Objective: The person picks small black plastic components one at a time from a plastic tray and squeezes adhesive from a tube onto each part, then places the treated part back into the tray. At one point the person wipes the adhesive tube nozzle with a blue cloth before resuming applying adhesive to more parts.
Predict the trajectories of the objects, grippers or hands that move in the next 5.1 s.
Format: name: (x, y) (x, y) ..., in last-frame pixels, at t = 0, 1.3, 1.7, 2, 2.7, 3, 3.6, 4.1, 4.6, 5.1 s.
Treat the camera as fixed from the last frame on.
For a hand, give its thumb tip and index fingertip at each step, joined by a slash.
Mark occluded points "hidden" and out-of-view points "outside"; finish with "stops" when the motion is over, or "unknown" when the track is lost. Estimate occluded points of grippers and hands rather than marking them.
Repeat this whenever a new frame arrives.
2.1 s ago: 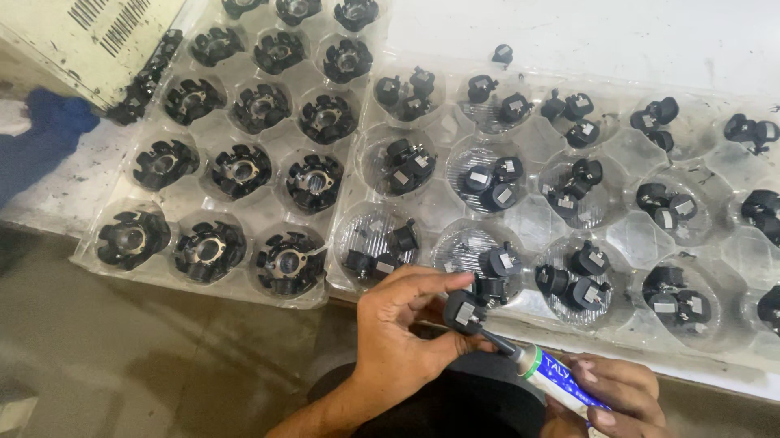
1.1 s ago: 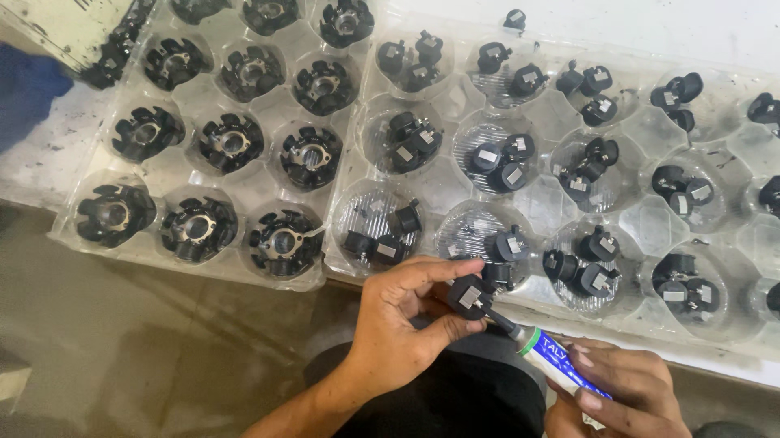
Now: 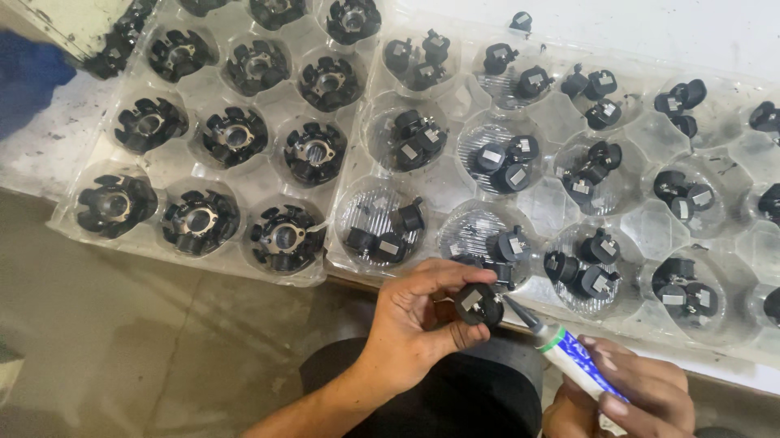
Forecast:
blue and white adhesive tube: (573, 358) (576, 353) (602, 374) (601, 375) (562, 364) (554, 362) (585, 369) (549, 368) stops
small black plastic component: (479, 304) (479, 302) (497, 79) hidden hidden hidden (499, 92) stops
small black plastic component: (533, 83) (533, 83) (533, 83) (533, 83) (533, 83) (522, 120) (483, 256) (463, 304) (464, 308) (464, 311)
left hand: (485, 330)/(487, 275) (471, 314)/(491, 276) (493, 104)/(491, 64) (514, 94)/(481, 69) (523, 76)/(527, 56) (533, 70)/(540, 55) (493, 292)/(504, 235) (466, 320)/(468, 277) (465, 328)/(468, 281) (468, 335)/(469, 285)
right hand: (561, 384)/(606, 387) (573, 366)/(627, 384) (607, 385)/(661, 408) (599, 382)/(646, 398) (563, 375)/(599, 385) (555, 375)/(591, 383) (583, 379)/(628, 385) (546, 386)/(591, 389) (525, 380)/(581, 396) (532, 395)/(568, 399)

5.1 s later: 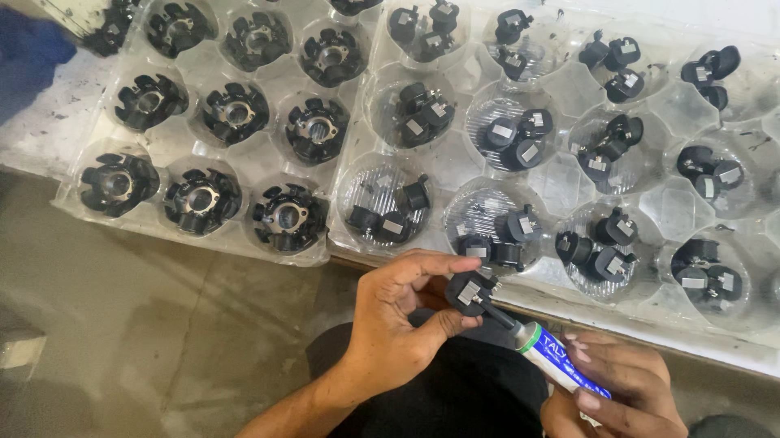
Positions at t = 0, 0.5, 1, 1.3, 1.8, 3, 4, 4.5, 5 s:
blue and white adhesive tube: (555, 356) (554, 359) (559, 357) (570, 360) (560, 351) (617, 376) (593, 337) (604, 334) (553, 365)
small black plastic component: (469, 292) (465, 293) (467, 298) (483, 313) (476, 306) (554, 32) (547, 50) stops
small black plastic component: (413, 96) (413, 96) (413, 96) (413, 96) (413, 96) hidden (422, 90) (408, 186) (455, 296)
left hand: (473, 316)/(475, 264) (470, 318)/(469, 266) (478, 325)/(475, 270) (482, 335)/(487, 284) (469, 329)/(481, 285) (541, 55)/(542, 21) (404, 106)/(440, 75) (427, 221)/(401, 148) (462, 319)/(461, 270)
right hand: (539, 379)/(577, 384) (541, 378)/(582, 390) (547, 371)/(600, 389) (560, 370)/(616, 384) (544, 357)/(603, 384) (619, 403)/(671, 405) (593, 347)/(642, 364) (609, 351)/(651, 359) (539, 382)/(600, 390)

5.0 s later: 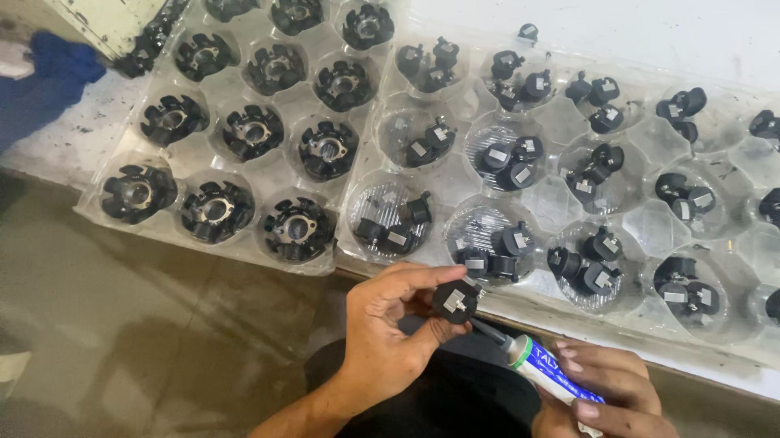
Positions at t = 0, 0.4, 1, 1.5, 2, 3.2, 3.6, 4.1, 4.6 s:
blue and white adhesive tube: (546, 371) (539, 370) (544, 374) (576, 376) (548, 366) (568, 362) (564, 358) (578, 361) (545, 370)
small black plastic component: (455, 302) (461, 302) (461, 299) (478, 311) (476, 313) (402, 110) (414, 118) (409, 114) (409, 114)
small black plastic component: (419, 151) (419, 151) (419, 151) (419, 151) (419, 151) (419, 151) (419, 151) (417, 154) (459, 293)
left hand: (462, 323)/(461, 276) (462, 326)/(463, 276) (466, 327)/(465, 275) (478, 339)/(482, 287) (471, 334)/(486, 296) (392, 125)/(401, 93) (413, 135)/(407, 119) (419, 178)/(409, 150) (466, 308)/(461, 266)
right hand: (533, 388)/(590, 393) (529, 393)/(562, 397) (559, 415)/(567, 402) (560, 403)/(594, 399) (535, 389)/(575, 394) (559, 372)/(605, 391) (561, 371)/(601, 383) (579, 380)/(610, 368) (543, 389)/(589, 388)

